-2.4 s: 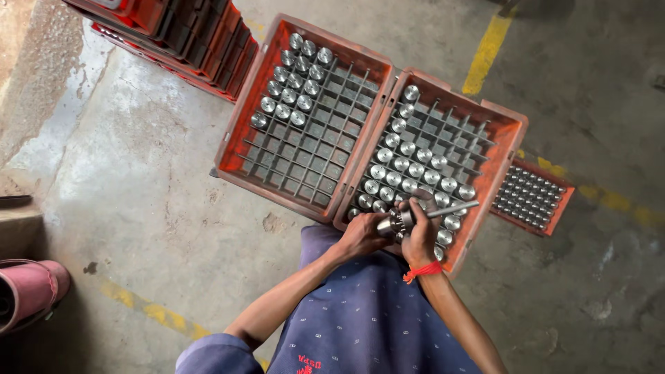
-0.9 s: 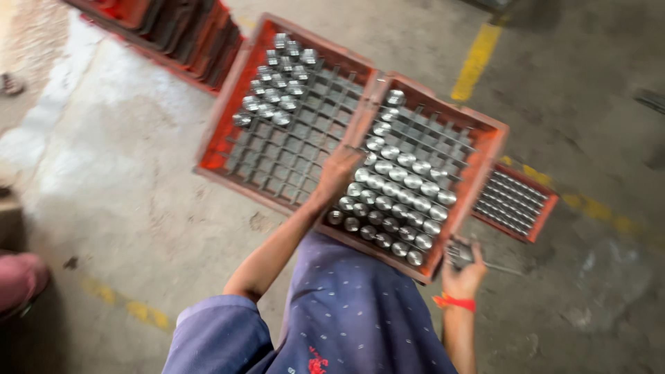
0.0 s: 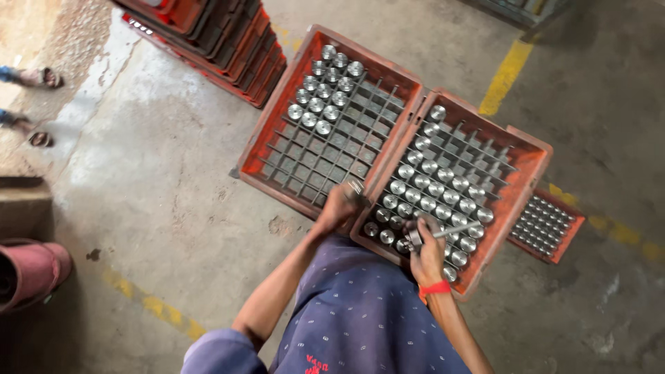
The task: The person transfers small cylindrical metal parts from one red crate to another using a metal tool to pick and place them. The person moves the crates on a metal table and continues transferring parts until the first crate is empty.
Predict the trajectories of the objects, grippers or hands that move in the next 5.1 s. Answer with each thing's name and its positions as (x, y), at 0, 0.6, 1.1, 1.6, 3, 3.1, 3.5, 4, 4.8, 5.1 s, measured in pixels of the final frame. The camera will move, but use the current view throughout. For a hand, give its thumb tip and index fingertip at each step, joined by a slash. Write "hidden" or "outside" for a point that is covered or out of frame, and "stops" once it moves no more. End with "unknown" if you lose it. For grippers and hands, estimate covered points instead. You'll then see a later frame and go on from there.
metal chuck tool with rod handle: (420, 238) (446, 249) (489, 272) (465, 267) (476, 246) (481, 253) (460, 266) (431, 266) (431, 263) (424, 274)
steel cylinder: (353, 189) (423, 253) (475, 193) (495, 198) stops
steel cylinder: (323, 127) (323, 127) (323, 127) (323, 127) (417, 203) (427, 169) (438, 153) stops
steel cylinder: (309, 119) (309, 119) (309, 119) (309, 119) (309, 119) (309, 119) (309, 119) (309, 119) (406, 266) (409, 278)
left hand: (366, 200)/(365, 196) (425, 271)/(427, 249) (467, 202)/(480, 191) (332, 132)/(322, 113) (412, 214)/(421, 189) (422, 182)/(420, 156) (411, 161)/(425, 149) (326, 126)/(312, 108) (410, 277)/(411, 257) (412, 297)/(411, 272)
right hand: (421, 219)/(420, 214) (452, 233)/(453, 227) (495, 258)/(500, 250) (472, 252)/(474, 246) (482, 231)/(483, 225) (490, 239)/(493, 233) (467, 250)/(469, 245) (435, 251)/(438, 246) (435, 241)/(437, 232) (425, 255)/(423, 246)

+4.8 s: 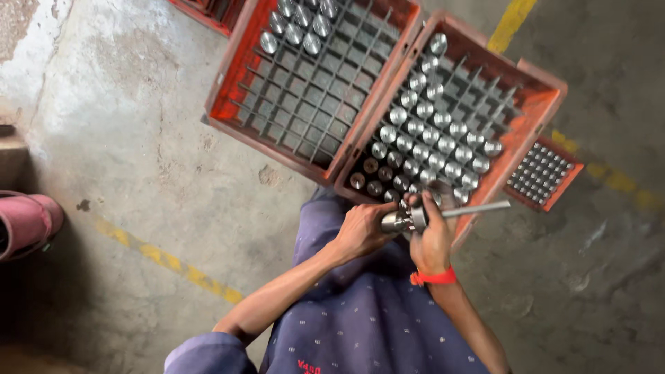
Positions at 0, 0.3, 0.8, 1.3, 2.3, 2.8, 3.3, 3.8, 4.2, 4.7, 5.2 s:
metal chuck tool with rod handle: (419, 218) (412, 229) (445, 248) (433, 245) (432, 211) (430, 213) (481, 212) (452, 217) (445, 212) (434, 199) (438, 197)
steel cylinder: (392, 222) (395, 234) (442, 116) (455, 103) stops
steel cylinder: (269, 43) (269, 43) (269, 43) (269, 43) (339, 133) (415, 216) (440, 142) (473, 112) stops
steel cylinder: (312, 44) (312, 44) (312, 44) (312, 44) (312, 44) (312, 44) (312, 44) (312, 44) (312, 44) (366, 115) (412, 197)
left hand: (397, 233)/(399, 212) (398, 252)/(398, 227) (422, 142)/(429, 107) (378, 136)/(387, 124) (350, 130)/(359, 133) (423, 236)/(427, 196) (429, 157)/(433, 123) (428, 134)/(445, 122) (325, 52)/(312, 25) (383, 130)/(382, 123) (414, 211)/(421, 189)
right hand: (424, 196)/(428, 185) (414, 209)/(413, 200) (454, 235)/(457, 228) (442, 231)/(444, 224) (437, 194)/(441, 186) (428, 192)/(430, 183) (490, 199)/(493, 192) (459, 203)/(457, 197) (451, 199)/(452, 193) (437, 186)/(440, 174) (445, 178)/(448, 173)

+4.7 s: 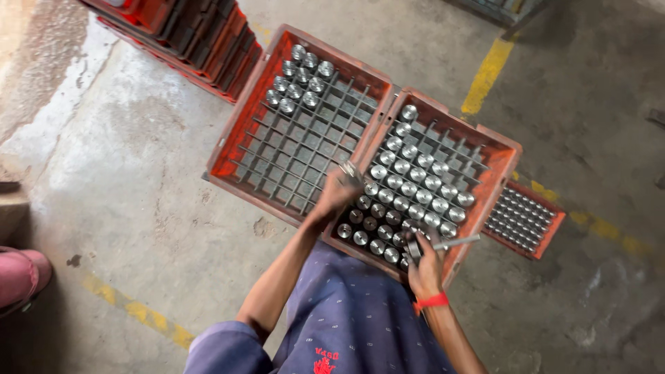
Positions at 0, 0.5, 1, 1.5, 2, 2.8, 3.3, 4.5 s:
metal chuck tool with rod handle: (417, 248) (419, 246) (422, 248) (473, 247) (462, 258) (441, 266) (419, 243) (447, 256)
steel cylinder: (349, 171) (396, 246) (405, 251) (427, 221) (460, 181) stops
steel cylinder: (287, 105) (287, 105) (287, 105) (287, 105) (287, 105) (278, 117) (400, 245) (475, 185)
left hand: (365, 184)/(364, 178) (398, 260)/(404, 239) (407, 269)/(409, 244) (417, 240)/(431, 214) (433, 189)/(456, 180) (291, 128)/(276, 110) (401, 260)/(406, 237) (357, 136)/(357, 131)
right hand: (418, 235)/(421, 224) (424, 228)/(427, 223) (428, 229)/(429, 223) (482, 233)/(488, 228) (472, 245)/(474, 241) (445, 252)/(446, 245) (425, 224)/(427, 217) (454, 239)/(456, 232)

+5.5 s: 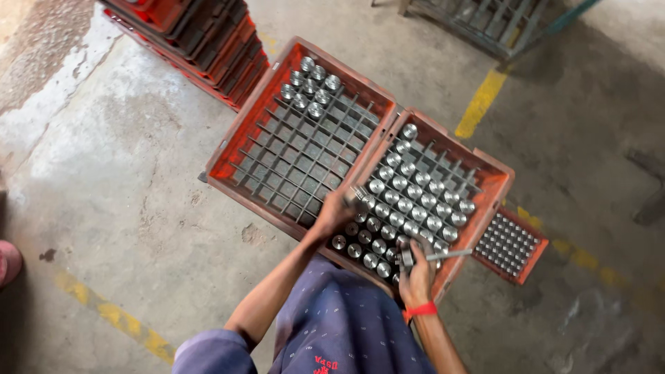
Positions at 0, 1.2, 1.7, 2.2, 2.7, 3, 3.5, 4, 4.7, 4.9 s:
metal chuck tool with rod handle: (409, 258) (466, 257) (444, 270) (433, 276) (411, 250) (401, 265) (448, 261) (432, 268) (414, 266) (409, 254)
steel cylinder: (356, 194) (408, 172) (417, 156) stops
steel cylinder: (315, 109) (315, 109) (315, 109) (314, 112) (377, 242) (385, 267) (413, 159) (426, 144) stops
steel cylinder: (300, 101) (300, 101) (300, 101) (300, 101) (300, 101) (300, 101) (300, 101) (300, 101) (304, 145) (372, 225)
left hand: (366, 201)/(365, 198) (405, 184)/(408, 161) (354, 142)/(361, 133) (322, 124)/(310, 105) (381, 255)/(386, 242) (384, 282)/(385, 266) (406, 175)/(409, 148) (349, 131)/(353, 123) (320, 147)/(310, 138) (378, 236)/(380, 225)
right hand: (413, 243)/(414, 236) (475, 246)/(479, 241) (453, 257)/(454, 250) (439, 263)/(441, 256) (415, 234)/(418, 227) (403, 245)/(404, 238) (458, 249)/(461, 243) (439, 255)/(442, 249) (418, 253)/(419, 245) (415, 236)/(416, 230)

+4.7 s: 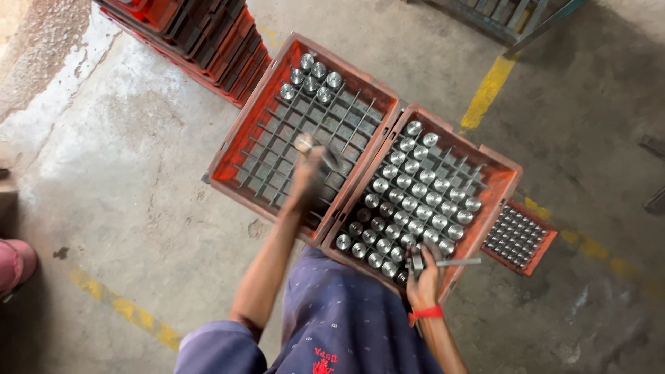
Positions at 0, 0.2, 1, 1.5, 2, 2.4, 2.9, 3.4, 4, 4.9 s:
metal chuck tool with rod handle: (419, 263) (413, 251) (451, 258) (440, 264) (433, 269) (415, 253) (405, 260) (453, 262) (452, 271) (418, 245)
steel cylinder: (306, 144) (375, 223) (414, 187) (436, 162) stops
steel cylinder: (288, 91) (288, 91) (288, 91) (288, 91) (288, 93) (343, 176) (390, 260) (430, 165) (445, 148) (445, 148)
steel cylinder: (324, 95) (324, 95) (324, 95) (324, 95) (324, 95) (324, 95) (324, 95) (324, 95) (324, 95) (382, 232)
left hand: (321, 146)/(311, 136) (382, 234)/(384, 222) (406, 203)/(416, 175) (382, 145)/(394, 126) (302, 92)/(287, 81) (357, 184)/(353, 180) (389, 276)/(391, 253) (424, 178)/(428, 154) (342, 118)/(332, 96) (384, 244)/(386, 229)
right hand: (423, 249)/(424, 241) (419, 233)/(420, 227) (461, 246)/(465, 240) (449, 252)/(450, 246) (441, 256)/(443, 250) (422, 239)/(422, 232) (414, 243)/(411, 234) (474, 252)/(468, 243) (470, 258)/(453, 251) (409, 260)/(421, 233)

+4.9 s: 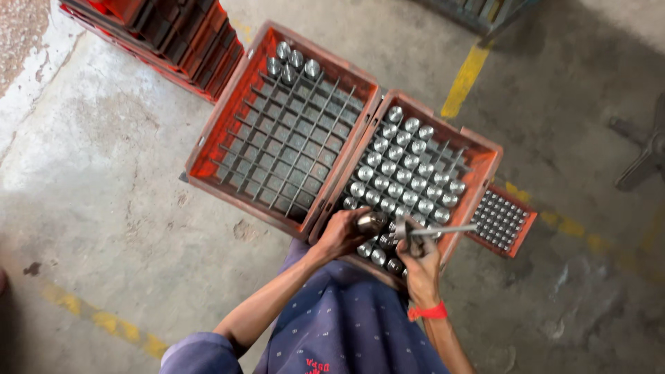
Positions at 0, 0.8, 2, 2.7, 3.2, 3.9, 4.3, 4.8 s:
metal chuck tool with rod handle: (404, 232) (440, 231) (421, 251) (396, 229) (431, 234) (426, 240) (422, 243) (407, 239)
steel cylinder: (368, 221) (397, 183) (433, 158) stops
steel cylinder: (312, 68) (312, 68) (313, 69) (377, 234) (384, 209) (443, 143) stops
steel cylinder: (289, 74) (289, 74) (289, 74) (289, 74) (289, 74) (289, 74) (289, 74) (291, 130)
left hand: (371, 233)/(372, 219) (396, 198)/(398, 169) (319, 81)/(306, 63) (376, 249)/(382, 229) (376, 219)/(389, 194) (383, 145)/(394, 138) (298, 85)/(284, 62) (328, 143)/(320, 133)
right hand: (396, 247)/(407, 220) (435, 239)/(442, 227) (420, 256)/(426, 245) (396, 242)/(404, 221) (427, 245)/(435, 232) (424, 249)/(431, 237) (422, 252)/(427, 240) (406, 247)/(411, 233)

